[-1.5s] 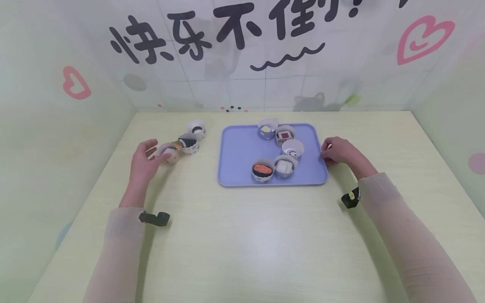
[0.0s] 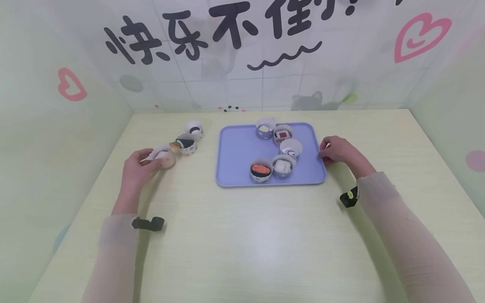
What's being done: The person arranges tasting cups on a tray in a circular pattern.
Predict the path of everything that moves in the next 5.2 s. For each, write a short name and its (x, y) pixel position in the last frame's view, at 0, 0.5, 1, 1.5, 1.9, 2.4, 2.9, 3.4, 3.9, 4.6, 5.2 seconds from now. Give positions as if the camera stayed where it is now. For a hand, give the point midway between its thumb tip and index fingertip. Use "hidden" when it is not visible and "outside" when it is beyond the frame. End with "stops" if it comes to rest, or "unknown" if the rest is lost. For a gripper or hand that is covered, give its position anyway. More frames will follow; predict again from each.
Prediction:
pink-patterned tasting cup with white sushi: (162, 157) (158, 154) (164, 151) (177, 148) (188, 148) (201, 148) (216, 150) (229, 154) (240, 157) (243, 159) (243, 159)
left hand: (150, 153) (145, 150) (152, 147) (163, 145) (176, 145) (190, 145) (205, 147) (218, 150) (229, 154) (235, 158) (233, 158)

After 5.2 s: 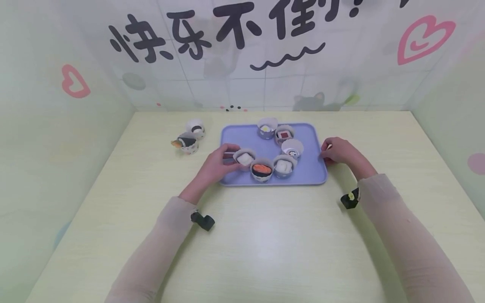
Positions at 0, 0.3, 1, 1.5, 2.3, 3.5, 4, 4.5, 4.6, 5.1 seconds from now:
tasting cup with cone hand roll: (188, 143) (188, 143) (188, 143) (188, 143) (187, 143) (192, 144) (197, 142) (204, 140) (205, 140) (213, 138)
left hand: (235, 157) (229, 153) (202, 135) (177, 128) (177, 137) (180, 140) (186, 138) (193, 136) (195, 135) (202, 134)

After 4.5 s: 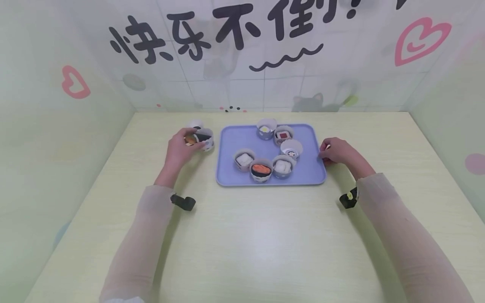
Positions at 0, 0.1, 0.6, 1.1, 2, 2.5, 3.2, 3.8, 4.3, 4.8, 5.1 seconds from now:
tasting cup with cone hand roll: (203, 140) (205, 140) (212, 138) (220, 139) (233, 143) (236, 146) stops
left hand: (193, 136) (194, 135) (201, 134) (210, 136) (224, 140) (227, 143) (225, 142) (211, 127) (196, 116) (189, 116) (187, 122)

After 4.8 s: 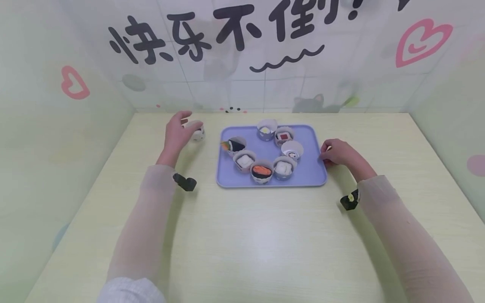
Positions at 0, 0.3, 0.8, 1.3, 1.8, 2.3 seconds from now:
white tasting cup with seaweed-banded sushi: (197, 132) (197, 132) (196, 130) (199, 130) (214, 124) (232, 127)
left hand: (189, 117) (187, 123) (188, 129) (191, 128) (207, 124) (223, 126)

